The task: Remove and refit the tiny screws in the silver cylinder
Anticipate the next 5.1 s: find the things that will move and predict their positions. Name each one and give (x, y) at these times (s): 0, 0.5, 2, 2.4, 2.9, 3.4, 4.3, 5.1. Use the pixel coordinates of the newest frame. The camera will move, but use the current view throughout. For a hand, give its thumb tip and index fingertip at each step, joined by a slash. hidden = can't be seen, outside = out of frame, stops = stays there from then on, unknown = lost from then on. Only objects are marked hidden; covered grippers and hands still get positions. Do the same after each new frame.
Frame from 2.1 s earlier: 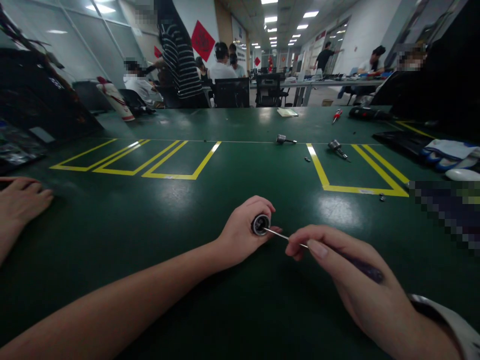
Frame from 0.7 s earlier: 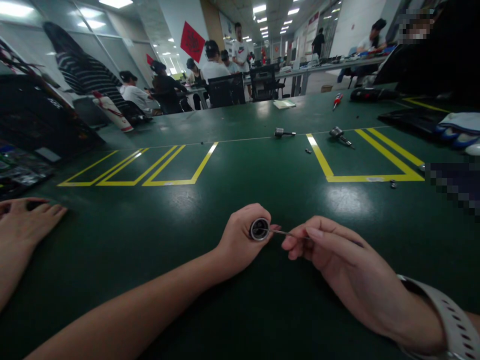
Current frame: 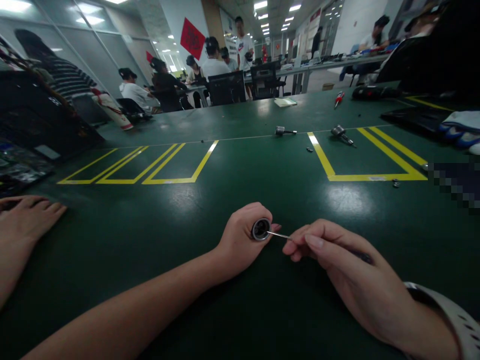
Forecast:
silver cylinder: (261, 229) (260, 229) (264, 234) (265, 237) (267, 238) (266, 237) (269, 239) (270, 236)
purple-handled screwdriver: (324, 248) (320, 242) (326, 239) (332, 243) (327, 252) (344, 254) (344, 263) (326, 269)
left hand: (277, 226)/(266, 234) (276, 227)/(266, 234) (272, 230)/(267, 238) (275, 232)/(269, 240) (274, 232)/(271, 241) (275, 232)/(271, 238) (284, 239)/(274, 241) (281, 231)/(274, 238)
right hand: (305, 235)/(297, 248) (306, 230)/(299, 243) (309, 228)/(302, 245) (309, 233)/(305, 252) (304, 241)/(297, 259) (317, 243)/(316, 265) (313, 244)/(318, 277) (306, 266)/(298, 276)

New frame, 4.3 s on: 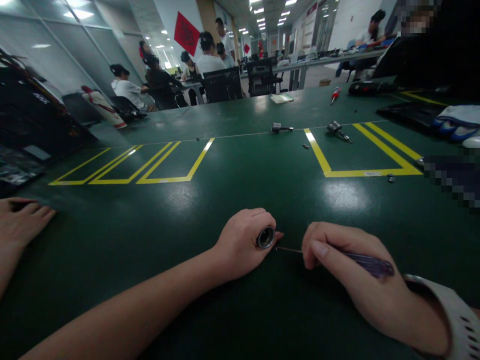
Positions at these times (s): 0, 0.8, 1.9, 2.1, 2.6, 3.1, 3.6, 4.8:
silver cylinder: (265, 237) (267, 234) (263, 236) (262, 237) (262, 236) (262, 233) (260, 229) (261, 234)
purple-handled screwdriver: (340, 259) (321, 266) (327, 256) (324, 238) (324, 243) (321, 234) (326, 247) (326, 248)
left hand: (280, 236)/(271, 239) (278, 228)/(271, 235) (273, 229)/(267, 239) (273, 230)/(267, 239) (271, 230)/(267, 238) (271, 227)/(265, 236) (270, 225)/(264, 231) (272, 227)/(266, 237)
right hand: (309, 241)/(314, 273) (302, 263)/(294, 274) (301, 241)/(297, 262) (305, 229)/(304, 248) (301, 233)/(298, 250) (306, 225)/(307, 241) (301, 236)/(294, 251) (303, 237)/(298, 256)

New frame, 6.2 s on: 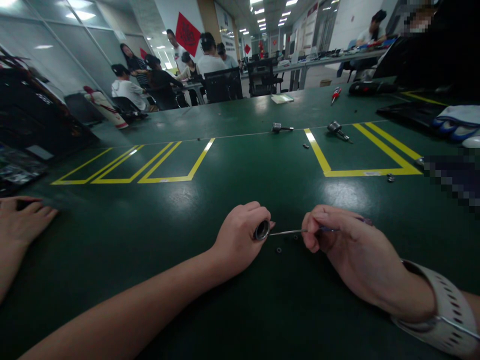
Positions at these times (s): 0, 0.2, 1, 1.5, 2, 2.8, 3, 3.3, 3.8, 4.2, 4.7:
silver cylinder: (262, 230) (259, 226) (245, 205) (234, 194) (247, 210) (254, 194) (259, 201) (265, 217) (266, 221) (270, 227) (270, 237)
purple-handled screwdriver: (326, 228) (329, 217) (306, 209) (293, 271) (306, 230) (338, 221) (334, 218) (338, 215) (332, 216) (356, 243) (345, 288)
tiny dark screw: (295, 237) (295, 237) (295, 237) (295, 237) (295, 237) (295, 237) (295, 237) (295, 237) (294, 247) hidden hidden
left hand: (270, 224)/(265, 232) (268, 222)/(263, 227) (260, 205)/(252, 200) (250, 197)/(243, 184) (264, 217)/(260, 195) (264, 206)/(254, 184) (269, 212)/(260, 190) (271, 226)/(267, 203) (271, 229)/(267, 206) (277, 238)/(273, 213) (279, 237)/(275, 222)
right hand: (313, 213)/(315, 233) (312, 207)/(308, 219) (293, 210)/(288, 205) (284, 271)/(278, 285) (298, 228)/(290, 238) (314, 228)/(296, 225) (317, 212)/(314, 225) (317, 212)/(318, 225) (312, 216)/(313, 232) (324, 243)/(310, 243) (310, 280)/(297, 280)

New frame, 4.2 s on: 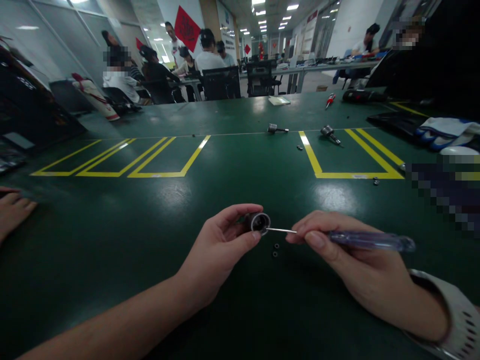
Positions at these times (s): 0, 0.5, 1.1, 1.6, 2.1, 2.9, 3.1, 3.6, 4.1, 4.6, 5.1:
silver cylinder: (259, 223) (259, 233) (259, 236) (259, 236) (256, 223) (257, 218) (259, 224) (267, 236) (264, 241) (254, 221) (260, 222)
purple-handled screwdriver: (337, 238) (326, 281) (326, 292) (323, 295) (325, 217) (318, 264) (350, 289) (336, 286) (336, 291) (324, 223) (316, 237)
tiny dark screw: (276, 246) (276, 246) (276, 246) (276, 246) (276, 246) (274, 234) (273, 230) hidden hidden hidden hidden
left hand: (265, 234)/(262, 210) (267, 233)/(264, 219) (268, 235)/(266, 222) (269, 236)/(267, 224) (264, 233)/(258, 210) (266, 229)/(258, 206) (267, 231)/(260, 210) (274, 242)/(273, 224) (269, 237)/(275, 224) (264, 231)/(260, 209) (266, 228)/(259, 207)
right hand: (308, 239)/(296, 238) (294, 273)/(281, 273) (295, 283)/(278, 282) (292, 281)/(278, 284) (304, 217)/(301, 229) (297, 260)/(290, 268) (309, 270)/(295, 270) (301, 274)/(289, 271) (300, 275)/(291, 276) (303, 221)/(299, 238) (293, 237)/(295, 256)

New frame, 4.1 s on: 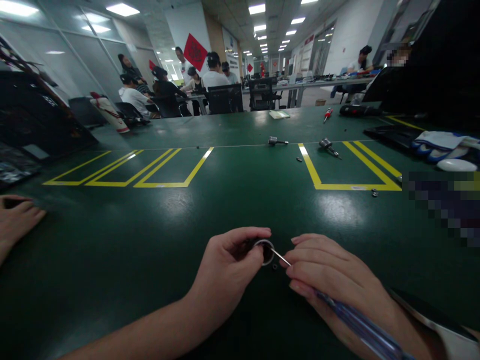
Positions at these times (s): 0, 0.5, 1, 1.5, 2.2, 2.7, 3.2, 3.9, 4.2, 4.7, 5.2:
silver cylinder: (263, 252) (254, 232) (260, 232) (263, 236) (268, 250) (265, 247) (263, 226) (255, 228) (255, 233) (255, 229) (254, 227)
purple-handled screwdriver: (330, 302) (321, 235) (313, 248) (348, 275) (332, 289) (330, 287) (334, 238) (316, 256) (312, 251) (310, 251) (309, 242)
left hand: (268, 248)/(274, 235) (263, 242)/(260, 220) (265, 239)/(259, 217) (265, 239)/(263, 221) (268, 249)/(274, 235) (267, 245)/(272, 231) (268, 238)/(272, 218) (268, 228)/(261, 231) stops
right hand: (296, 285)/(288, 287) (300, 233)/(297, 249) (292, 249)/(294, 268) (309, 263)/(297, 267) (294, 271)/(283, 277) (300, 273)/(288, 277) (310, 230)/(296, 226) (296, 254)/(286, 253) (290, 252)/(283, 249) (289, 249)/(283, 249) (291, 241)/(285, 243)

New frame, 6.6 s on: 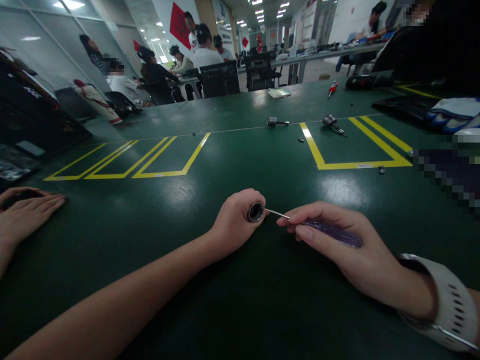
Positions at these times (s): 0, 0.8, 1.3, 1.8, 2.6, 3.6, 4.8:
purple-handled screwdriver: (316, 227) (315, 240) (312, 241) (313, 221) (310, 222) (328, 215) (330, 215)
left hand: (265, 211)/(261, 215) (268, 214)/(262, 218) (269, 215)/(262, 218) (266, 211)/(262, 215) (265, 213)/(261, 218) (263, 211)/(259, 214) (272, 219)/(276, 216)
right hand: (298, 230)/(287, 224) (297, 243)/(278, 236) (294, 241)/(278, 236) (295, 219)/(284, 220) (293, 220)/(283, 224) (313, 208)/(309, 219) (314, 206)/(312, 221)

